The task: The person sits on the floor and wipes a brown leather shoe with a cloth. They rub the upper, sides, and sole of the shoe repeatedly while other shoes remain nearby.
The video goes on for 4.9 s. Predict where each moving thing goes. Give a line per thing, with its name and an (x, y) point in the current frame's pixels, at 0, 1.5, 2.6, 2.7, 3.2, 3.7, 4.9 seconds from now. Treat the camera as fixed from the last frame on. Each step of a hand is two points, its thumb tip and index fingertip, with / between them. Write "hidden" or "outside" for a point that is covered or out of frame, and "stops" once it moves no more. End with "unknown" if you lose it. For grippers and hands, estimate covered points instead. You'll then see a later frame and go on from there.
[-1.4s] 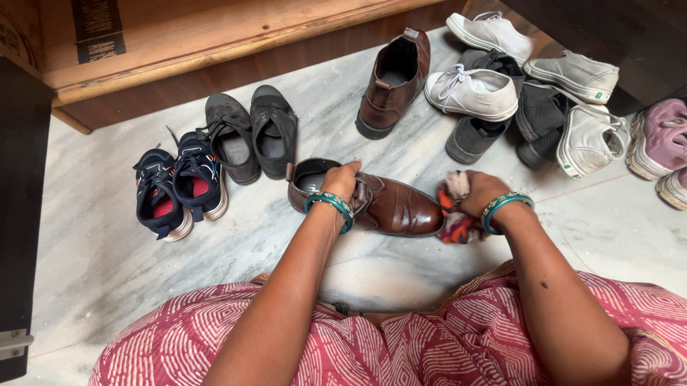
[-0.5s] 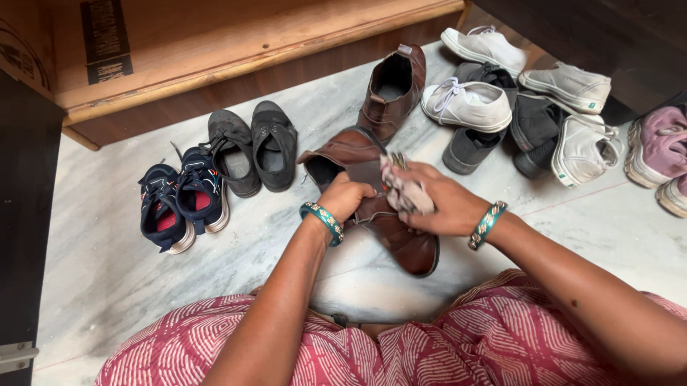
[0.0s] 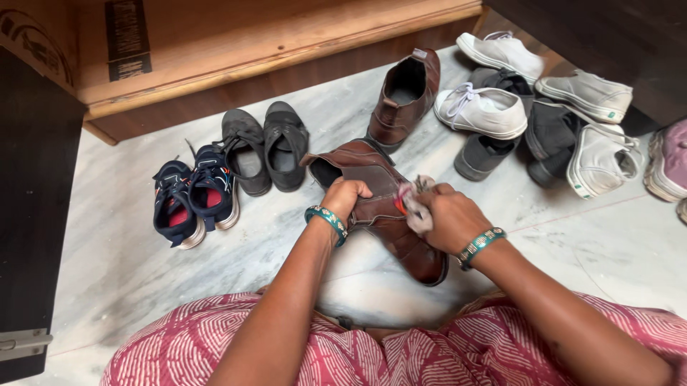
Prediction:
brown leather ankle boot: (378, 202) (367, 183) (375, 203) (379, 201) (380, 195) (384, 194) (372, 137)
multicoloured patterned cloth: (414, 205) (373, 221) (404, 206) (401, 201) (401, 198) (409, 198) (425, 170)
left hand: (366, 190)/(366, 180) (342, 158)/(369, 170) (363, 162)/(387, 175) (373, 161)/(400, 170) (366, 163)/(399, 170) (364, 163)/(400, 168) (361, 138)/(378, 131)
right hand: (420, 231)/(416, 202) (382, 241)/(367, 210) (410, 201)/(402, 170) (408, 203)/(389, 161) (402, 197)/(392, 173) (406, 198)/(403, 172) (423, 171)/(421, 136)

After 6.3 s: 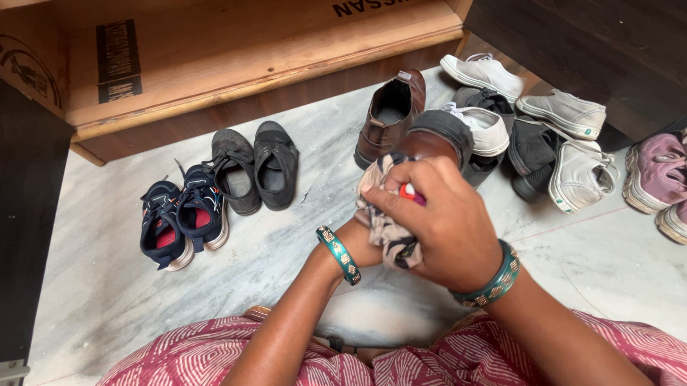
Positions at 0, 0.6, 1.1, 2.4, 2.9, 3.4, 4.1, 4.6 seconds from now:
brown leather ankle boot: (427, 148) (432, 134) (402, 193) (382, 143) (372, 152) (375, 154) (376, 156) (387, 155)
multicoloured patterned cloth: (389, 212) (398, 202) (426, 194) (406, 186) (415, 198) (412, 200) (422, 206) (430, 170)
left hand: (416, 243)/(434, 204) (419, 233)/(436, 196) (420, 229)/(433, 203) (352, 154)/(403, 154) (337, 150)/(378, 141) (343, 153)/(384, 144) (338, 153)/(378, 141) (366, 162)/(390, 152)
right hand: (383, 236)/(369, 190) (394, 231)/(379, 184) (410, 209)/(405, 168) (398, 218)/(388, 167) (414, 201)/(414, 167) (409, 196)/(425, 177) (422, 188)/(427, 161) (428, 163)/(435, 118)

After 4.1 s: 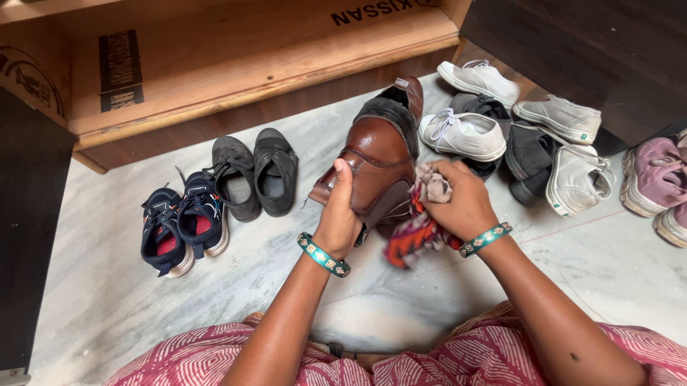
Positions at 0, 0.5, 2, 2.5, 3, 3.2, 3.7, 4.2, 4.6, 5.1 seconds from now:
brown leather ankle boot: (376, 163) (387, 162) (376, 214) (365, 211) (367, 218) (367, 212) (363, 196) (370, 203) (364, 198) (364, 199)
multicoloured patterned cloth: (422, 212) (430, 177) (443, 262) (424, 244) (418, 244) (413, 232) (393, 218) (415, 224) (401, 249) (402, 250)
left hand: (338, 161)/(378, 149) (366, 169)/(390, 158) (434, 279)/(421, 262) (428, 260)/(415, 219) (410, 258)/(415, 240) (400, 248)/(408, 224) (383, 222)/(394, 216) (382, 212)/(398, 218) stops
right hand: (422, 194)/(427, 168) (428, 170)/(434, 125) (413, 212)/(416, 214) (420, 232)/(398, 213) (414, 235)/(408, 219) (407, 233)/(403, 206) (394, 228)/(388, 202) (414, 213)/(426, 201) (393, 252)/(409, 220) (404, 246)/(424, 228)

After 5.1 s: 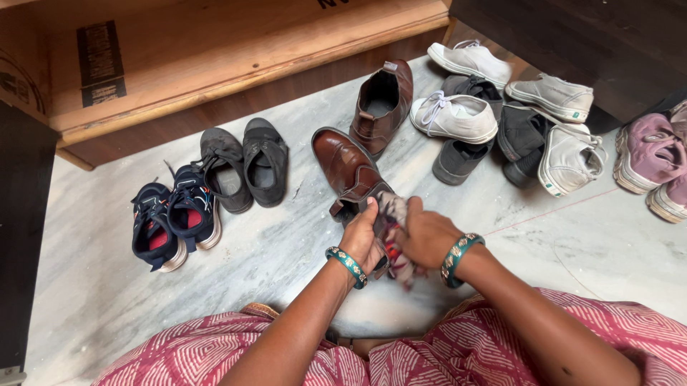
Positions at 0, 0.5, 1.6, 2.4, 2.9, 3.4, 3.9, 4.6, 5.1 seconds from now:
brown leather ankle boot: (355, 186) (361, 191) (361, 197) (365, 219) (360, 219) (350, 217) (340, 221) stops
multicoloured patterned cloth: (395, 236) (414, 228) (407, 225) (402, 215) (386, 213) (375, 207) (365, 204) stops
left hand: (371, 196)/(392, 201) (370, 196)/(396, 201) (372, 220)/(376, 211) (357, 232)/(358, 228) (375, 226)/(378, 222) (389, 239)/(390, 234) (396, 230)/(402, 224) (381, 231)/(374, 235) (379, 232)/(371, 235)
right hand: (396, 231)/(416, 212) (422, 223)/(430, 197) (394, 208)/(398, 199) (408, 223)/(414, 187) (393, 219)/(371, 194) (393, 218)/(360, 204) (390, 217)/(355, 202) stops

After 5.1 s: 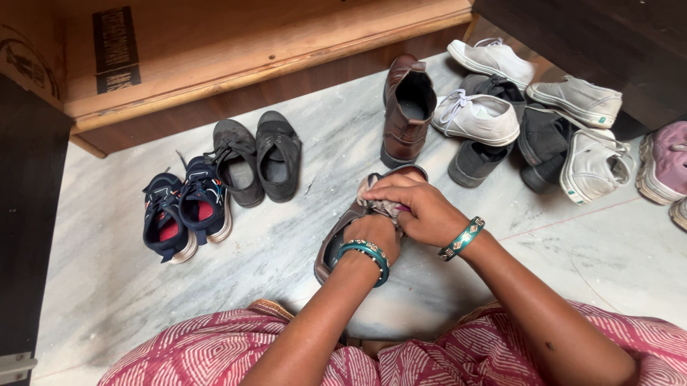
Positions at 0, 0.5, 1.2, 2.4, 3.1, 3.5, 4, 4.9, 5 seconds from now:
brown leather ankle boot: (350, 223) (371, 233) (367, 234) (376, 222) (377, 227) (383, 222) (377, 224) (382, 226) (385, 226)
multicoloured patterned cloth: (380, 203) (401, 211) (399, 224) (371, 212) (355, 240) (366, 259) (370, 244) (370, 271) (368, 266)
left hand: (392, 232)/(384, 235) (367, 205)/(366, 195) (373, 213)/(374, 208) (326, 247)/(327, 238) (326, 235)/(327, 216) (354, 228)/(346, 212) (351, 220)/(343, 239) (358, 224)/(351, 222) (362, 227)/(354, 222)
right hand: (409, 215)/(367, 198) (413, 210)/(387, 185) (383, 211)/(384, 192) (356, 261)/(332, 225) (347, 259)/(337, 232) (361, 294)/(350, 255) (376, 253)/(367, 221) (369, 296)/(350, 272) (378, 296)/(360, 277)

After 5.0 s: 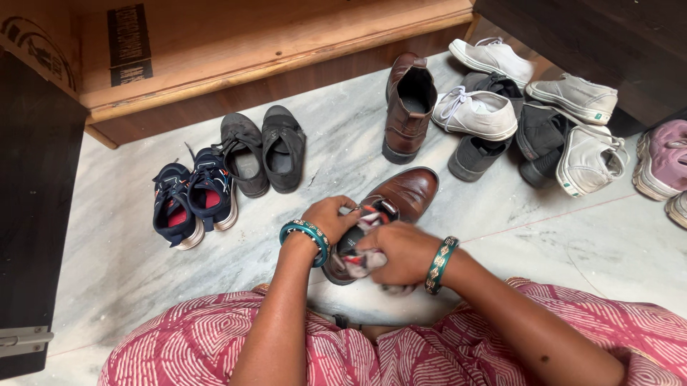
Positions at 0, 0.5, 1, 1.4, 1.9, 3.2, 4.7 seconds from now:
brown leather ankle boot: (384, 214) (389, 210) (394, 206) (394, 207) (390, 205) (389, 203) (388, 199)
multicoloured patterned cloth: (367, 249) (374, 267) (363, 213) (359, 232) (364, 236) hidden (362, 237)
left hand: (362, 215)/(354, 211) (368, 211)/(359, 213) (333, 182)/(349, 204) (316, 184)/(350, 193) (356, 196)/(363, 200) (359, 193)/(363, 194) (352, 196)/(363, 202)
right hand: (376, 277)/(359, 260) (355, 251)/(351, 237) (356, 224)/(373, 196) (354, 232)/(354, 233) (361, 247)/(351, 243) (372, 237)/(371, 228) (374, 243)/(371, 238)

